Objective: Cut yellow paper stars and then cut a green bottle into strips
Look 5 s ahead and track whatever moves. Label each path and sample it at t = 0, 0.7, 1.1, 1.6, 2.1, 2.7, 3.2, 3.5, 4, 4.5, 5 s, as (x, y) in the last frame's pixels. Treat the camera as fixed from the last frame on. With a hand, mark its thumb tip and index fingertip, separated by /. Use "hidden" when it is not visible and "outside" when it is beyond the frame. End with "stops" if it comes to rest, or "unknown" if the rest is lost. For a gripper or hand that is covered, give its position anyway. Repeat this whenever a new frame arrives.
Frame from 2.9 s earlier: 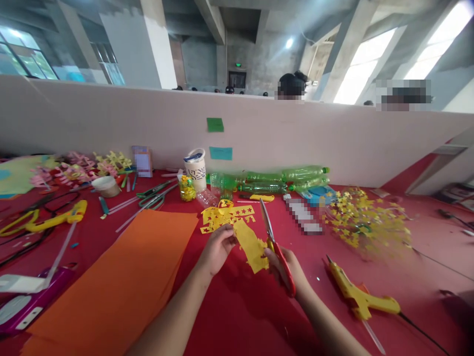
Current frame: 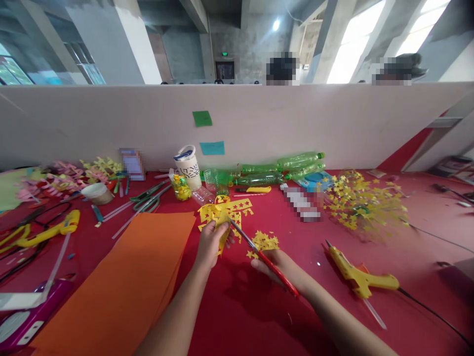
yellow paper strip with star cutout: (222, 230) (222, 234) (222, 233) (219, 235) (221, 243) (232, 244) (234, 243) (232, 245) (240, 232) (230, 229) (227, 227)
left hand: (230, 222)/(227, 225) (231, 222)/(228, 227) (229, 222)/(227, 228) (228, 222)/(225, 228) (225, 221)/(224, 225) (231, 225)/(231, 229) (232, 223)/(235, 223) (229, 223)/(230, 225) (245, 237)/(243, 226) (238, 238)/(224, 207) (229, 235)/(235, 227)
right hand: (252, 265)/(272, 270) (252, 261)/(263, 275) (250, 256)/(265, 274) (248, 258)/(267, 270) (251, 257)/(265, 275) (250, 257)/(260, 282) (249, 255)/(261, 280) (249, 255)/(262, 277) (256, 248)/(260, 273) stops

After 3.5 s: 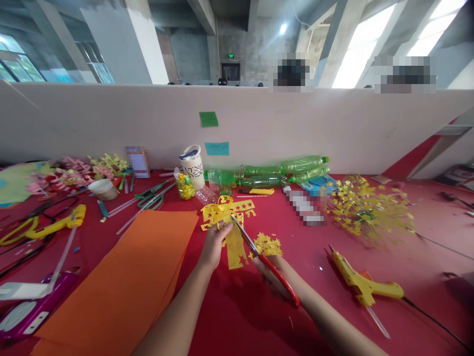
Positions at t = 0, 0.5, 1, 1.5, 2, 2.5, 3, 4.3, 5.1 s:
red-handled scissors: (262, 258) (266, 252) (266, 253) (265, 251) (274, 245) (283, 238) (266, 250) (262, 259) (262, 259)
yellow paper strip with star cutout: (235, 245) (243, 233) (234, 229) (231, 228) (254, 252) (251, 240) (218, 219) (210, 215) (211, 214)
left hand: (233, 223)/(233, 226) (248, 238)/(247, 227) (241, 238)/(228, 207) (232, 236)/(239, 228) (255, 257)/(249, 259) (258, 260)/(260, 254) (232, 223)/(237, 236) (227, 221)/(232, 231) (227, 221)/(232, 232)
right hand: (252, 257)/(263, 279) (259, 249)/(262, 275) (254, 250)/(263, 272) (255, 248)/(262, 273) unknown

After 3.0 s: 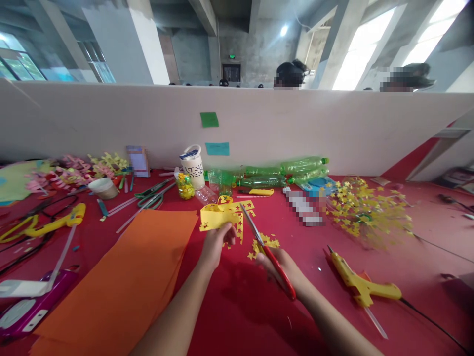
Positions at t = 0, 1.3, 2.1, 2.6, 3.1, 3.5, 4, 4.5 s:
red-handled scissors: (266, 250) (261, 259) (262, 259) (262, 259) (262, 258) (261, 259) (258, 260) (256, 261)
yellow paper strip with star cutout: (218, 219) (210, 214) (211, 214) (211, 214) (210, 215) (210, 230) (214, 237) (214, 236)
right hand: (254, 256)/(266, 267) (251, 264)/(267, 279) (252, 263)/(261, 279) (250, 260)/(264, 279) (251, 259)/(262, 279) (252, 259)/(258, 280) (250, 260)/(253, 281) (249, 258)/(253, 282)

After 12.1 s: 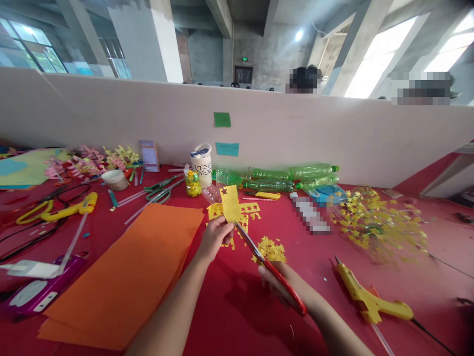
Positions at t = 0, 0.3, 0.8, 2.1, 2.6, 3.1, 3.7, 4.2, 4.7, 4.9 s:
yellow paper strip with star cutout: (230, 203) (229, 203) (230, 204) (229, 204) (229, 204) (223, 206) (221, 209) (221, 209) (235, 202) (238, 202)

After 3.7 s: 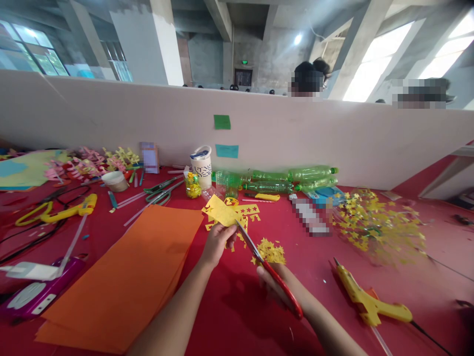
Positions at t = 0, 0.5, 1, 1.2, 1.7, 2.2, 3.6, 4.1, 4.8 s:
yellow paper strip with star cutout: (221, 211) (221, 210) (235, 204) (238, 204) (237, 204) (246, 213) (249, 224) (242, 211) (244, 207)

